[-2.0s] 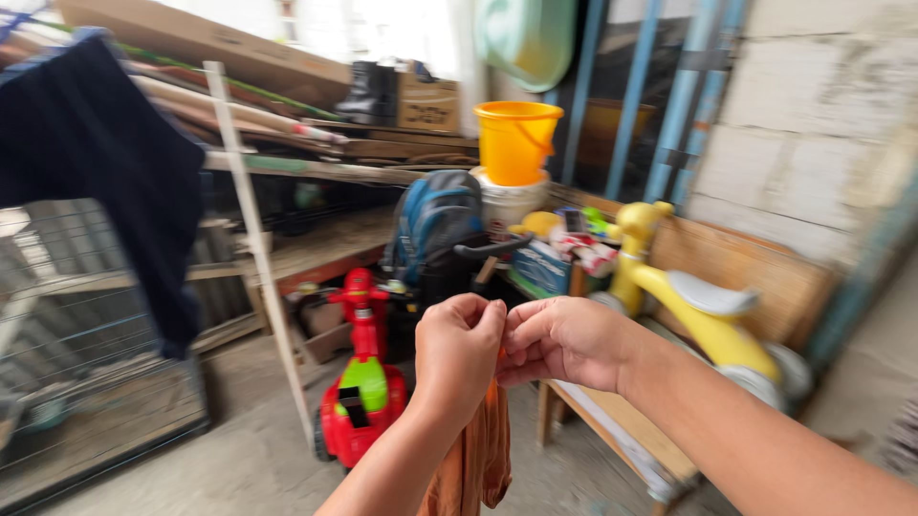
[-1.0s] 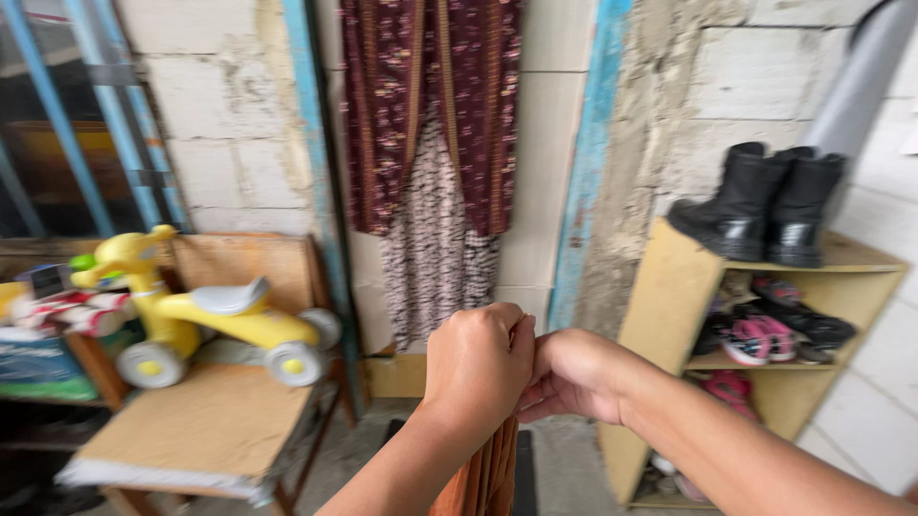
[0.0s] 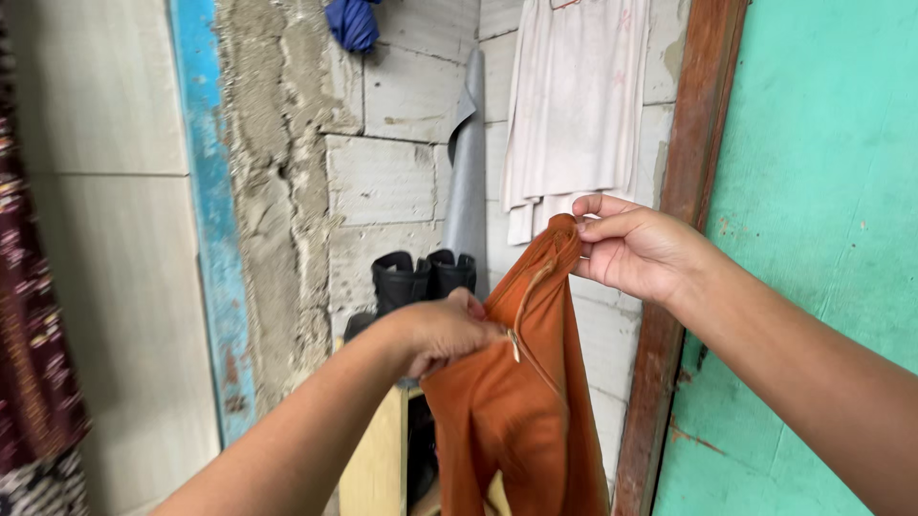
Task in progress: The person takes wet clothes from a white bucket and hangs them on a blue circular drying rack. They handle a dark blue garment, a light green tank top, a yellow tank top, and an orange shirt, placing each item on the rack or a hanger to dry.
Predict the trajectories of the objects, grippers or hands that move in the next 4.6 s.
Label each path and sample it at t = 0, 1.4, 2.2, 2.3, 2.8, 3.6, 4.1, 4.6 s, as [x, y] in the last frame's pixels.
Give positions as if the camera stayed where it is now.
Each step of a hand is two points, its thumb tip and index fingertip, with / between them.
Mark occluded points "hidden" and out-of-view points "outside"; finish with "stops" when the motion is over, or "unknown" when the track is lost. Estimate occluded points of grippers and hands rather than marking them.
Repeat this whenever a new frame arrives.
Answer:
orange zip-up shirt: [519, 401] [571, 173] [574, 118] [570, 114] [565, 120] [563, 106] [562, 113] [563, 149]
left hand: [516, 336]/[487, 316] [559, 75]/[569, 80] [560, 33]/[574, 36] [564, 31]/[575, 36] [560, 41]/[575, 49] [563, 21]/[578, 32] [559, 23]/[577, 34] [556, 58]/[577, 65]
right hand: [582, 231]/[579, 212] [665, 29]/[660, 28] outside outside outside outside outside [695, 18]/[682, 13]

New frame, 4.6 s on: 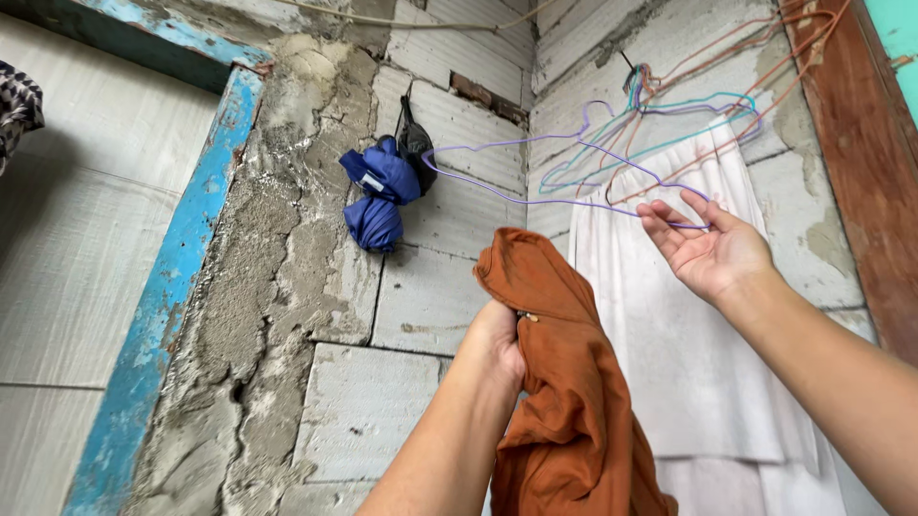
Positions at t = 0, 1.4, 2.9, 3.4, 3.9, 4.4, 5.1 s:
orange zip-up shirt: [567, 390] outside hidden hidden hidden hidden hidden
purple wire hanger: [574, 172] outside hidden hidden hidden hidden hidden
left hand: [530, 259]/[562, 268] outside unknown
right hand: [706, 199]/[684, 195] outside unknown

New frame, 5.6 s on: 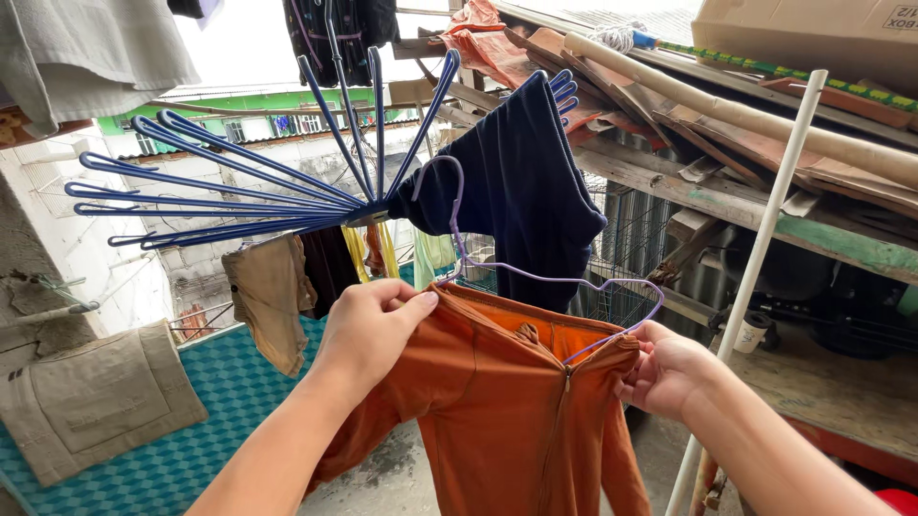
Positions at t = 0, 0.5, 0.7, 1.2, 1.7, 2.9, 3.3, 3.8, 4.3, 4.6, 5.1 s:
orange zip-up shirt: [502, 416] [474, 401] [472, 403] [470, 406] [476, 421] [485, 445] [448, 421] [461, 415] [473, 379] [445, 402] [432, 407]
purple wire hanger: [480, 294] [441, 281] [433, 286] [417, 283] [428, 298] [496, 356] [428, 297] [439, 264] [446, 188] [436, 211] [448, 294]
left hand: [430, 294]/[422, 312] [387, 288]/[346, 333] [378, 291]/[350, 330] [359, 288]/[324, 345] [374, 308]/[345, 369] [427, 360]/[406, 391] [384, 294]/[376, 327] [338, 266]/[339, 286] [273, 268]/[249, 275] [292, 330]/[268, 330] [397, 377]/[390, 385]
right hand: [631, 336]/[621, 336] [636, 304]/[630, 311] [635, 296]/[633, 302] [622, 283]/[622, 294] [618, 291]/[611, 298] [587, 307]/[589, 309] [526, 322]/[528, 321] [524, 285]/[532, 293] [532, 203]/[542, 215] [513, 235]/[520, 248] [505, 319]/[517, 310]

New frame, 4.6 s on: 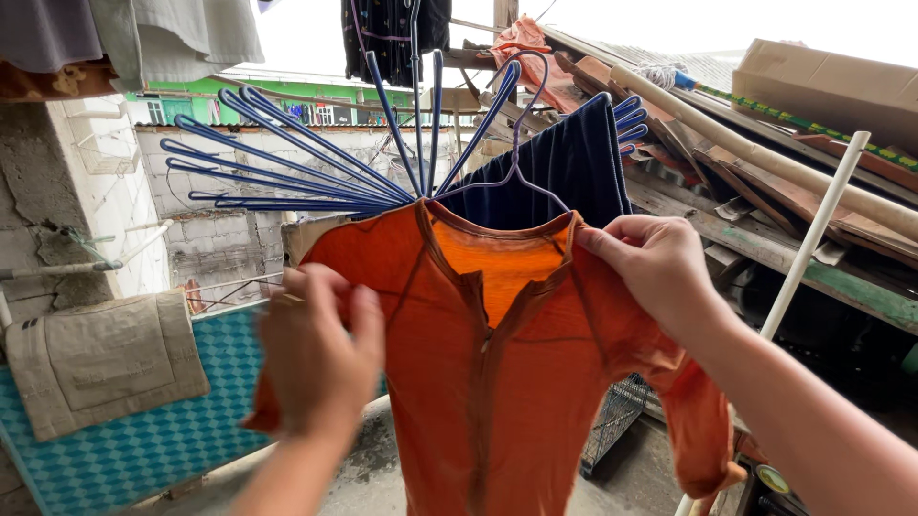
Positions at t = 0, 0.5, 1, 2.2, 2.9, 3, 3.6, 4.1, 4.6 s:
orange zip-up shirt: [495, 380] [477, 384] [481, 467] outside [579, 486] [591, 479] [615, 450] [579, 435] [569, 447]
purple wire hanger: [512, 201] [506, 282] hidden [571, 419] [593, 371] [588, 358] [604, 312] [585, 300] [576, 320]
left hand: [368, 290]/[342, 287] [448, 351]/[441, 358] [478, 376]/[468, 375] [516, 430]/[500, 435] [527, 471]/[514, 465] [538, 438]/[538, 419] [571, 378]/[576, 361] [531, 374]/[540, 361] [572, 353]/[584, 349]
right hand: [583, 233]/[586, 247] [556, 313]/[567, 307] [476, 363]/[478, 372] [547, 428]/[543, 439] [637, 410]/[640, 419] [640, 394]/[644, 404] [658, 332]/[671, 342] [633, 326]/[642, 336] [595, 358]/[577, 338]

